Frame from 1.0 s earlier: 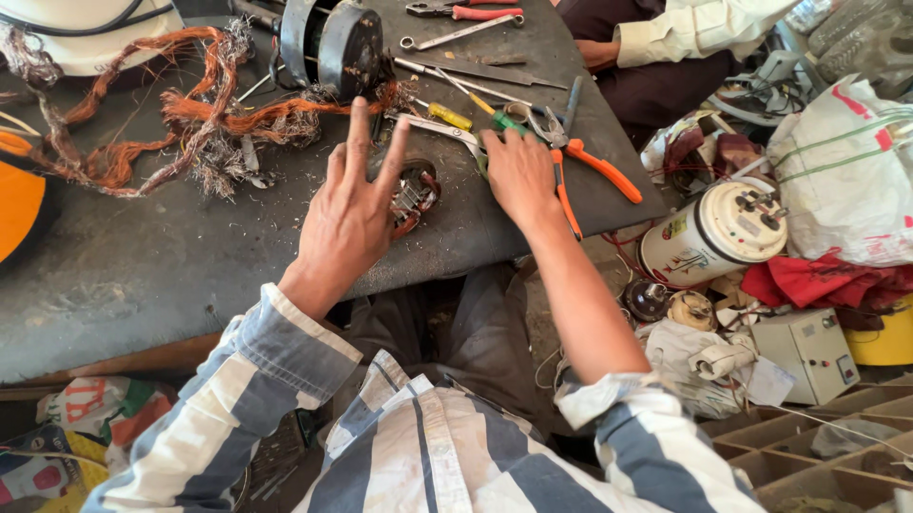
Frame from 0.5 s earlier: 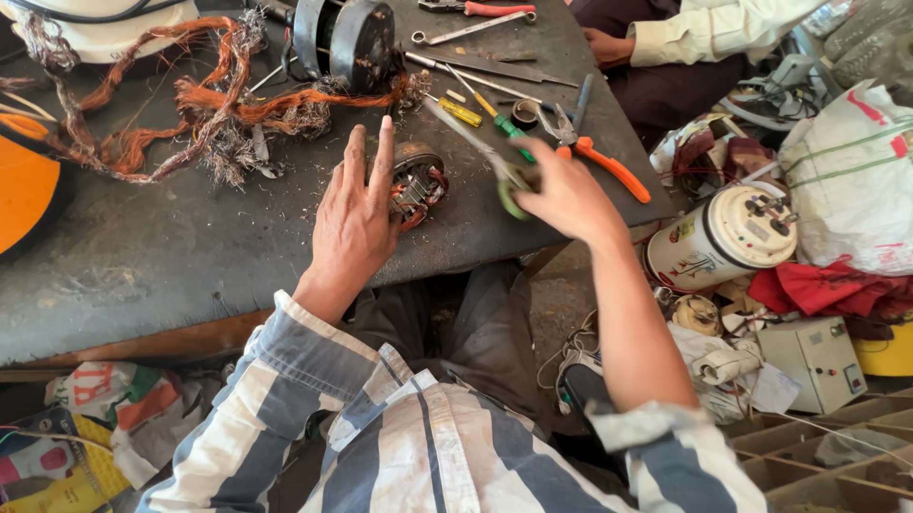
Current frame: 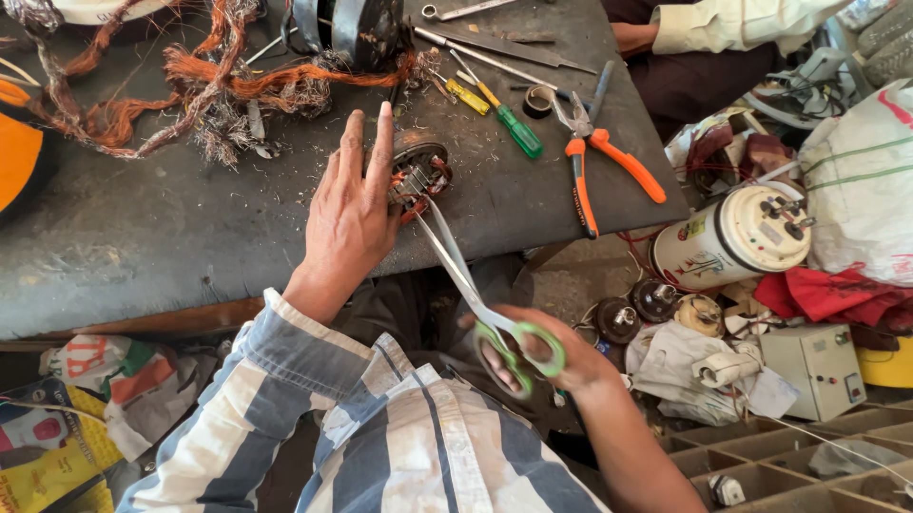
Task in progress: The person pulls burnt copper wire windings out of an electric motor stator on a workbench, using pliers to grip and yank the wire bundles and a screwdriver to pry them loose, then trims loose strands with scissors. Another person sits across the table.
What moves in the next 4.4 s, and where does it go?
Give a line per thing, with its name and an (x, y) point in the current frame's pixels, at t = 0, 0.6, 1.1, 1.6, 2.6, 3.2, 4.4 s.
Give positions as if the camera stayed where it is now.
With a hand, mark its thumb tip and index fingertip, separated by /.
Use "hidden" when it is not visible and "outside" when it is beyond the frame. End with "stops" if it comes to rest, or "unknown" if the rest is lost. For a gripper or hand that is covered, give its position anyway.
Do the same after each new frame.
green-handled scissors: (478, 306) (428, 254) (482, 331) (540, 316) (521, 166) stops
small motor stator with copper windings: (415, 180) (411, 174) (412, 172) (411, 155) (404, 157) (412, 166) (413, 165)
left hand: (399, 209)/(380, 106) (391, 206)/(376, 101) (388, 201)/(377, 94) (379, 178)/(374, 72) (400, 193)/(374, 85) (392, 213)/(384, 94) (398, 212)/(393, 85)
right hand: (532, 342)/(467, 325) (436, 280)/(410, 265) (468, 370)/(464, 337) (509, 338)/(521, 300) (432, 187)/(431, 163) (428, 185)/(426, 169) (413, 191)/(418, 178)

